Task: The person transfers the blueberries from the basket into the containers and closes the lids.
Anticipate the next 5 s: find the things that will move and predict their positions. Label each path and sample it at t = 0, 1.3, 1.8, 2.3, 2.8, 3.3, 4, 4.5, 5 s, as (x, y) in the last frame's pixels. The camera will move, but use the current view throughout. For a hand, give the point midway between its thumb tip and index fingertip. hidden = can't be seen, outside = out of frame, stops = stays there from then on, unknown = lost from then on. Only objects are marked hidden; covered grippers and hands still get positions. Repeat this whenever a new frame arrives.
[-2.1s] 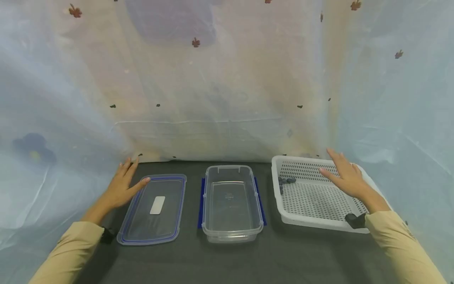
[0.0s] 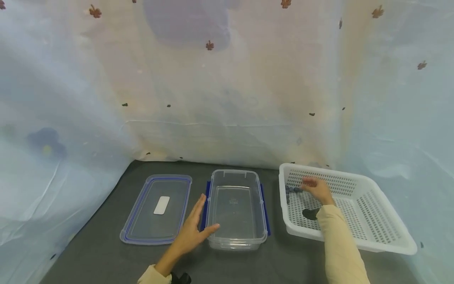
blueberry: (301, 190) (300, 191) (299, 174) (285, 165) (246, 159) (228, 173) (226, 183) (225, 188) (225, 188)
left hand: (208, 210) (216, 211) (216, 209) stops
right hand: (300, 184) (302, 193) (298, 175) (283, 163) (245, 159) (226, 173) (224, 183) (241, 152) (296, 159)

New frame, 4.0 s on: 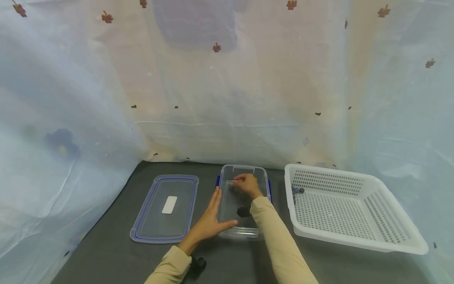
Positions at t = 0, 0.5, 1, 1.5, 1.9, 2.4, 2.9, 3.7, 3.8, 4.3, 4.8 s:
blueberry: (302, 190) (302, 190) (302, 190) (302, 190) (302, 190) (302, 189) (300, 175) (285, 158) (280, 158) (254, 159) (237, 163)
right hand: (230, 183) (247, 152) (302, 158) (303, 184) (301, 192) (302, 190) (300, 178) (284, 160) (279, 159) (252, 161) (234, 165)

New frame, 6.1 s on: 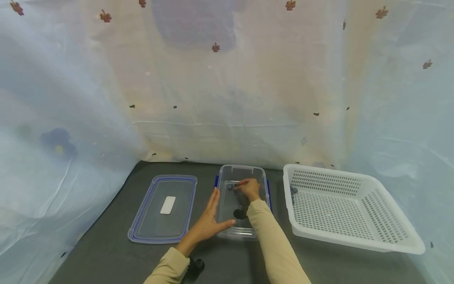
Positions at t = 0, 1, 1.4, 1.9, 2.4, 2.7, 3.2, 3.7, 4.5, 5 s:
right hand: (233, 187) (233, 175) (233, 167) (240, 164) (264, 160) (281, 161) (300, 167) (302, 173) (298, 185) (296, 190)

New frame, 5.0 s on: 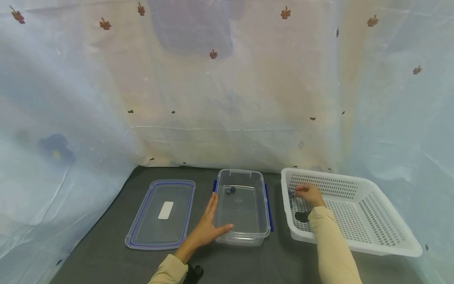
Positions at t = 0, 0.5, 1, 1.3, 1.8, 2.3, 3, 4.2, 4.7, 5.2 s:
blueberry: (294, 194) (294, 193) (293, 192) (293, 185) (298, 174) (296, 165) (269, 160) (226, 178) (229, 185) (231, 188)
right hand: (294, 194) (292, 196) (293, 194) (291, 186) (297, 174) (295, 165) (268, 162) (223, 179) (227, 186) (230, 189)

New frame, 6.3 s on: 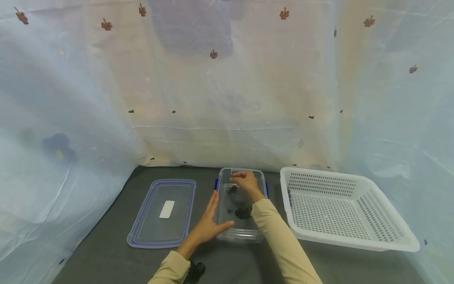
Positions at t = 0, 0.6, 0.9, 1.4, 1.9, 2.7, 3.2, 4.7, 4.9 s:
right hand: (229, 179) (229, 172) (238, 165) (268, 159) (293, 162) (293, 176) (290, 183) (287, 194) (287, 195)

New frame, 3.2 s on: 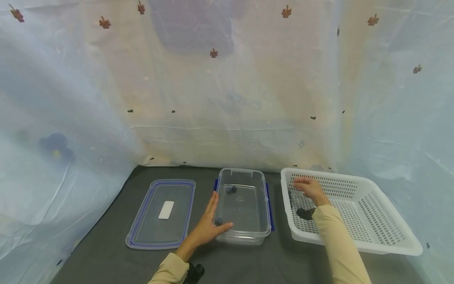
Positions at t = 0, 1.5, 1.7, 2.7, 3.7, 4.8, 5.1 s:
blueberry: (289, 192) (290, 192) (290, 191) (290, 180) (292, 172) (285, 169) (276, 169)
right hand: (291, 184) (288, 195) (287, 196) (288, 181) (291, 171) (284, 168) (273, 170)

